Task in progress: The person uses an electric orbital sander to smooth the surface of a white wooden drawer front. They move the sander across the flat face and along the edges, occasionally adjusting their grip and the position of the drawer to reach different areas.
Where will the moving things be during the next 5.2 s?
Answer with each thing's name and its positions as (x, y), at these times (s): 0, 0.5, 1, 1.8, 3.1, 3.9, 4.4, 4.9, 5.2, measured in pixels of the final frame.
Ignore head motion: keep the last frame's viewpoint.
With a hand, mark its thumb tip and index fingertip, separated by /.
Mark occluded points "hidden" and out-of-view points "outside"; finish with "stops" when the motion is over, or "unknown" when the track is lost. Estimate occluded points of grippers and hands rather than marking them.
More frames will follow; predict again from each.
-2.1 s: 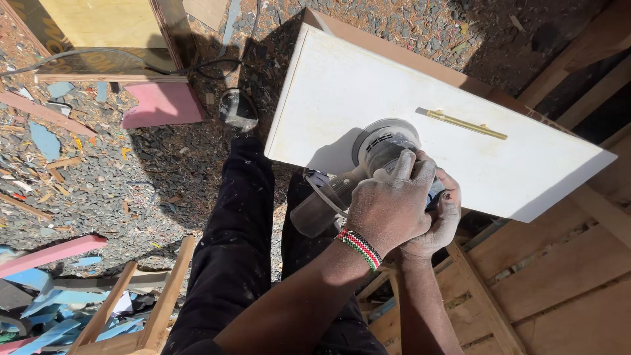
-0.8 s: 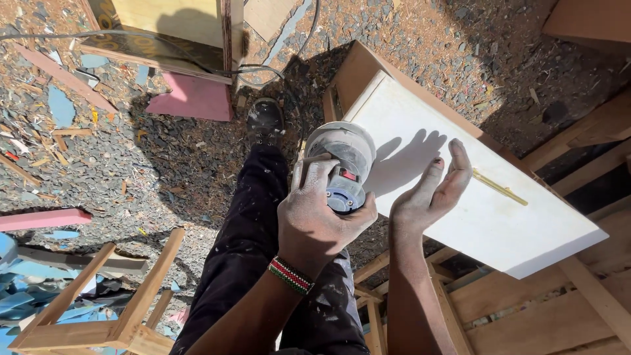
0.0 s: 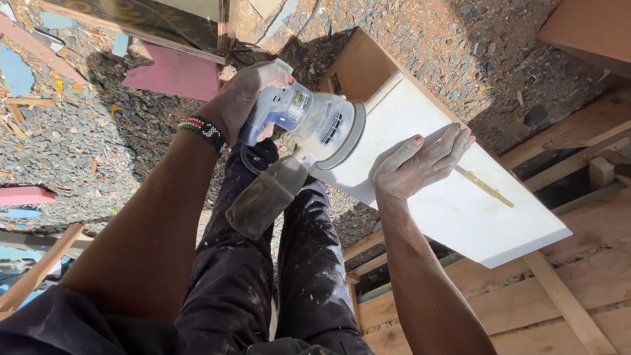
grey and blue orbital sander: (304, 123) (296, 132) (312, 129) (363, 169) (428, 123) (430, 185) (366, 162) (421, 213) (410, 215)
left hand: (275, 81)/(280, 89) (277, 92)/(282, 91) (291, 103)/(280, 103) (381, 205)/(360, 179) (395, 134)/(384, 125) (414, 197)/(403, 192) (339, 166)/(320, 164) (416, 227)/(422, 222) (407, 248)/(427, 234)
right hand: (422, 136)/(459, 121) (422, 136)/(458, 121) (420, 142)/(454, 129) (446, 216)/(443, 188) (436, 137)/(432, 124) (451, 202)/(447, 189) (361, 180)/(359, 165) (451, 237)/(442, 231) (447, 245)/(438, 242)

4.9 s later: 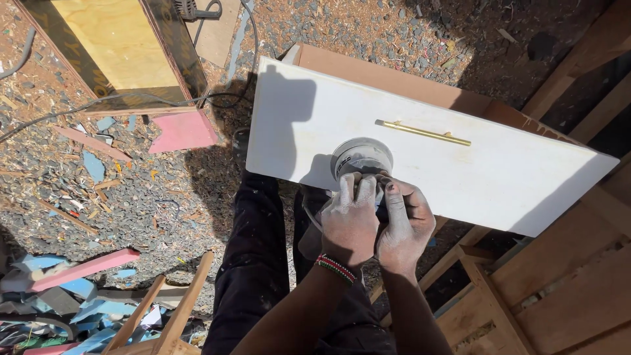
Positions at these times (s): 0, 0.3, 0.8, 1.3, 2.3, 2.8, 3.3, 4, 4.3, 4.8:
grey and blue orbital sander: (362, 173) (366, 182) (287, 171) (256, 157) (499, 206) (427, 177) (318, 138) (385, 177) (482, 192) (550, 162)
left hand: (373, 191)/(371, 183) (383, 219)/(385, 196) (296, 206)/(296, 182) (248, 176)/(239, 166) (516, 250)/(525, 223) (451, 217)/(427, 164) (327, 161)/(307, 123) (401, 209)/(375, 169) (479, 228)/(463, 211) (357, 163)/(345, 165)
right hand: (394, 187)/(384, 184) (412, 202)/(404, 202) (301, 187)/(297, 189) (247, 164)/(245, 162) (549, 229)/(539, 224) (472, 186)/(456, 179) (354, 134)/(340, 140) (414, 175)/(398, 180) (467, 197)/(501, 203) (540, 186)/(596, 156)

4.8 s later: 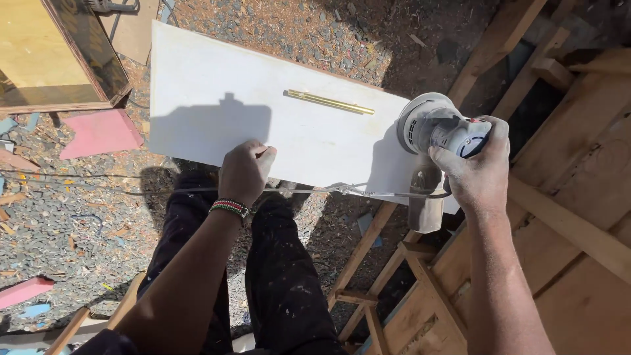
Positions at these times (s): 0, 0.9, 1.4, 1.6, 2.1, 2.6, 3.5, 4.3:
grey and blue orbital sander: (439, 133) (212, 131) (279, 61) (317, 57) (358, 85) (287, 64) (433, 115) (422, 106)
left hand: (275, 150)/(266, 154) (223, 160)/(206, 120) (262, 96)/(300, 36) (320, 76)/(334, 44) (337, 94)/(370, 87) (271, 111)/(277, 77) (429, 137)/(463, 142) (416, 133)/(446, 131)
right hand: (432, 156)/(474, 125) (235, 134)/(238, 156) (342, 136)/(329, 158) (339, 133)/(326, 156) (338, 134)/(322, 155) (331, 135)/(321, 154) (336, 148)/(317, 154) (334, 156)/(317, 164)

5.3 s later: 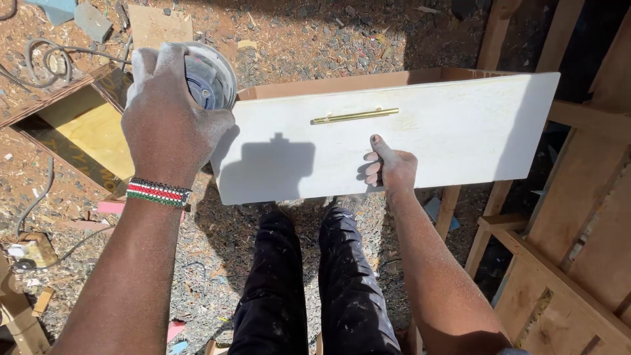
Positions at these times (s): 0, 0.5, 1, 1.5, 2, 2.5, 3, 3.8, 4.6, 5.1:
grey and blue orbital sander: (202, 81) (308, 162) (393, 174) (514, 172) (428, 185) (527, 164) (464, 132) (415, 142) (449, 137) (464, 134)
left hand: (219, 115)/(189, 68) (346, 182)/(301, 157) (402, 172)/(389, 168) (392, 133)/(373, 163) (384, 114)/(372, 158) (376, 127)/(374, 160) (376, 138)/(369, 162) (330, 118)/(330, 166) (339, 143)/(334, 146) (348, 129)/(327, 164)
right hand: (374, 135)/(366, 159) (395, 141)/(370, 156) (383, 200)/(419, 164) (524, 171)/(548, 169) (410, 204)/(439, 186) (539, 165)/(556, 173) (452, 141)/(488, 127) (411, 145)/(439, 138) (453, 134)/(479, 135) (477, 132)/(506, 130)

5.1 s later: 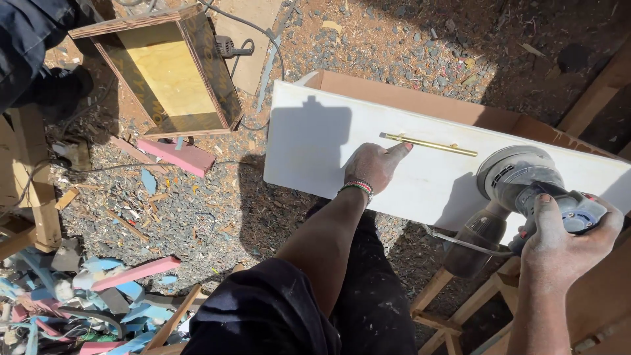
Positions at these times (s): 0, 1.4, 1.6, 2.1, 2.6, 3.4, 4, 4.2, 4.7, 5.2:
grey and blue orbital sander: (532, 192) (550, 196) (543, 190) (534, 193) (527, 196) (491, 191) (521, 177) (538, 170) (518, 162) (515, 191)
left hand: (410, 144)/(375, 171) (449, 151)/(422, 185) (446, 148)/(419, 185) (432, 163)/(422, 185) (452, 146)/(425, 172) (434, 139)/(430, 163) (432, 154)/(424, 173) (440, 151)/(422, 168) (438, 149)/(419, 173) (432, 135)/(415, 165)
right hand: (549, 196)/(581, 205) (531, 212)/(590, 193) (525, 209)/(585, 186) (519, 210)/(571, 179) (507, 207)/(570, 185) (476, 209)/(531, 178) (512, 187)/(556, 168) (534, 177)/(585, 166) (502, 173)/(555, 154) (496, 206)/(549, 193)

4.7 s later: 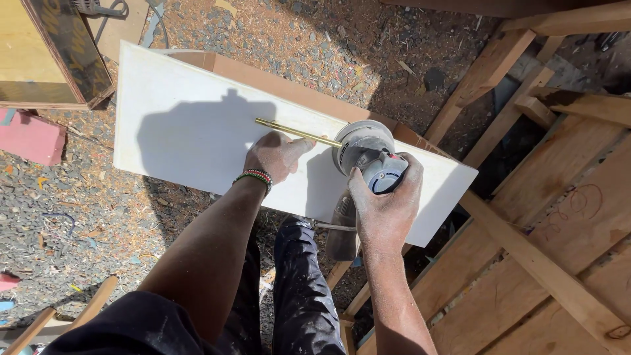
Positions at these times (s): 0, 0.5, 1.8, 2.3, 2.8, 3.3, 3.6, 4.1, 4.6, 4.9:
grey and blue orbital sander: (371, 160) (371, 188) (404, 215) (381, 198) (429, 202) (412, 189) (397, 188) (411, 199) (297, 182) (232, 159)
left hand: (312, 146)/(298, 170) (307, 132)/(294, 162) (311, 139)/(288, 172) (298, 140)/(283, 170) (327, 188)/(310, 177) (309, 170)/(301, 183) (313, 183)/(299, 182) (327, 148)/(305, 170) (218, 126)/(219, 138) (250, 167)/(230, 154)
right hand: (358, 169)/(398, 154) (355, 201)/(396, 189) (404, 221)/(434, 223) (368, 210)/(404, 201) (421, 213)/(463, 207) (396, 199)/(440, 189) (382, 205)/(420, 191) (409, 210)/(443, 205) (278, 201)/(314, 175) (221, 173)/(232, 151)

